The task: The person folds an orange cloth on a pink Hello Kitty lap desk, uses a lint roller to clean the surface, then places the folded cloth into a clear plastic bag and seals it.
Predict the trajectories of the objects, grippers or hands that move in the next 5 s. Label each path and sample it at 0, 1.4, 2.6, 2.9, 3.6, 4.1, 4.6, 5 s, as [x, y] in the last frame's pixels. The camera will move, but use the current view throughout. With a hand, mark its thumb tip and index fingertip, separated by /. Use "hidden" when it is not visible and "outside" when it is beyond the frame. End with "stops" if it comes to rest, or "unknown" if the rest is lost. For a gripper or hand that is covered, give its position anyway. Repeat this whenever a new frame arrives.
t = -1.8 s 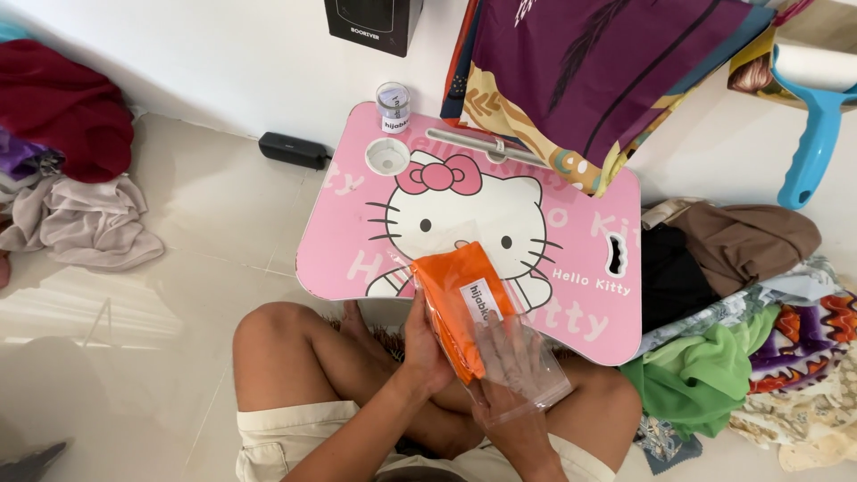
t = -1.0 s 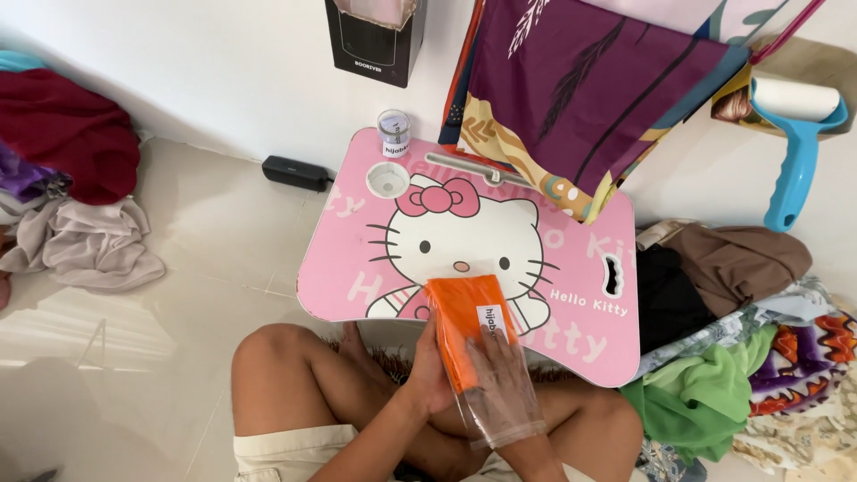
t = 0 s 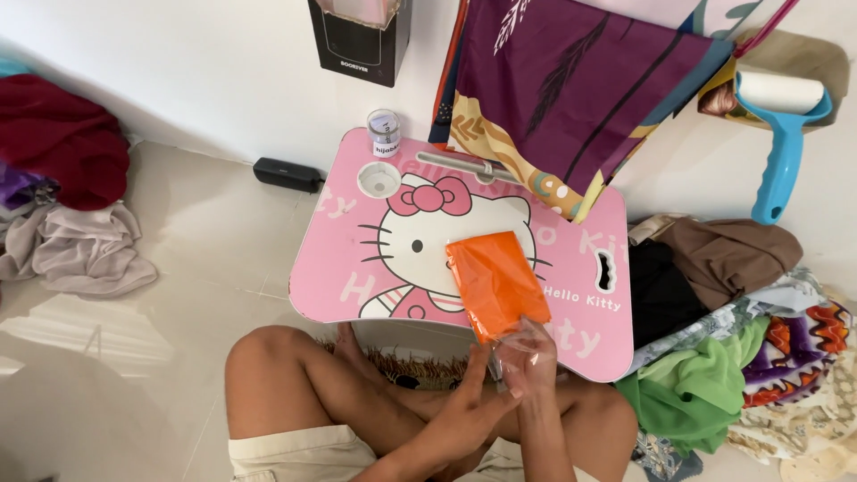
folded orange cloth in clear plastic bag: [497, 284] [490, 283] [504, 330] [511, 333] [497, 268] stops
left hand: [519, 385]/[488, 343] [469, 326]/[468, 289] [500, 317]/[491, 287] [524, 306]/[527, 267] [458, 310]/[468, 298] [449, 314]/[456, 308] [449, 306]/[453, 306] [452, 306]/[453, 303]
right hand: [521, 320]/[523, 326] [480, 332]/[475, 288] [528, 367]/[539, 375] [558, 356]/[568, 363] [531, 329]/[530, 316] [519, 338]/[511, 328] [524, 336]/[516, 328] [529, 334]/[527, 318]

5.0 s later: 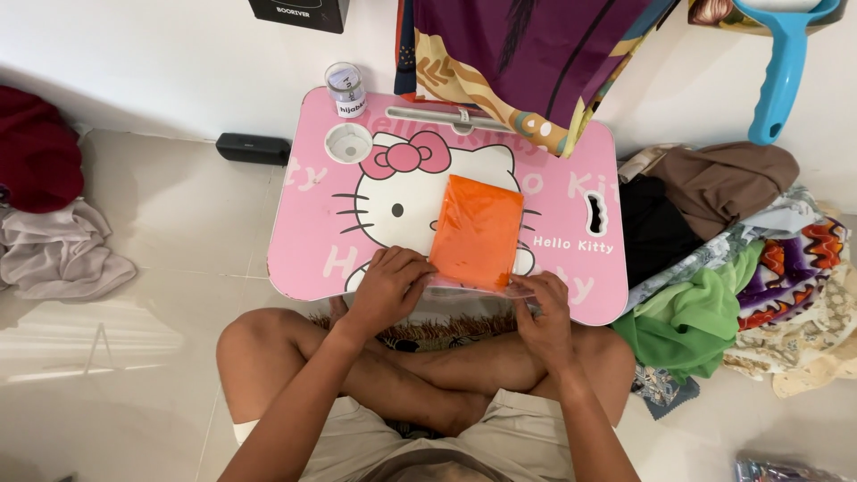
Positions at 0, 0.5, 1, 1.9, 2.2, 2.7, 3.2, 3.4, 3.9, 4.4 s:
folded orange cloth in clear plastic bag: [477, 233] [478, 236] [474, 241] [478, 246] [482, 252] [490, 241] [484, 251] [477, 249] [463, 246] [461, 245]
left hand: [432, 275]/[433, 273] [429, 273]/[435, 271] [427, 275]/[424, 274] [439, 289]/[443, 279] [447, 288]/[447, 277] [477, 194]/[468, 200] [466, 197]/[447, 209] [473, 197]/[447, 195] unknown
right hand: [517, 293]/[513, 278] [517, 294]/[521, 276] [517, 291]/[525, 296] [507, 304]/[510, 294] [520, 302]/[523, 296] [551, 214]/[555, 209] [524, 215]/[526, 214] [522, 227]/[533, 216] [514, 252]/[524, 255] [492, 249]/[508, 226]

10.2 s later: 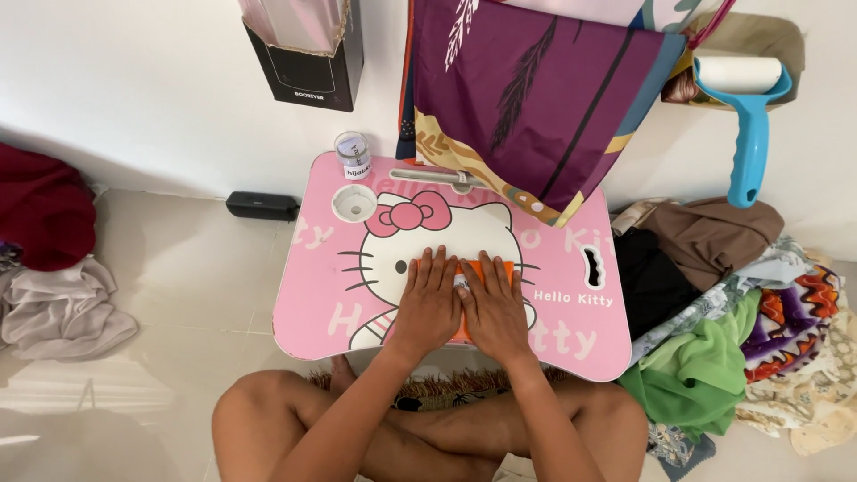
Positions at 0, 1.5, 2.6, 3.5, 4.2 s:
right hand: [460, 288]/[462, 264] [443, 294]/[460, 263] [443, 293]/[459, 263] [442, 287]/[458, 259] [446, 281]/[458, 254]

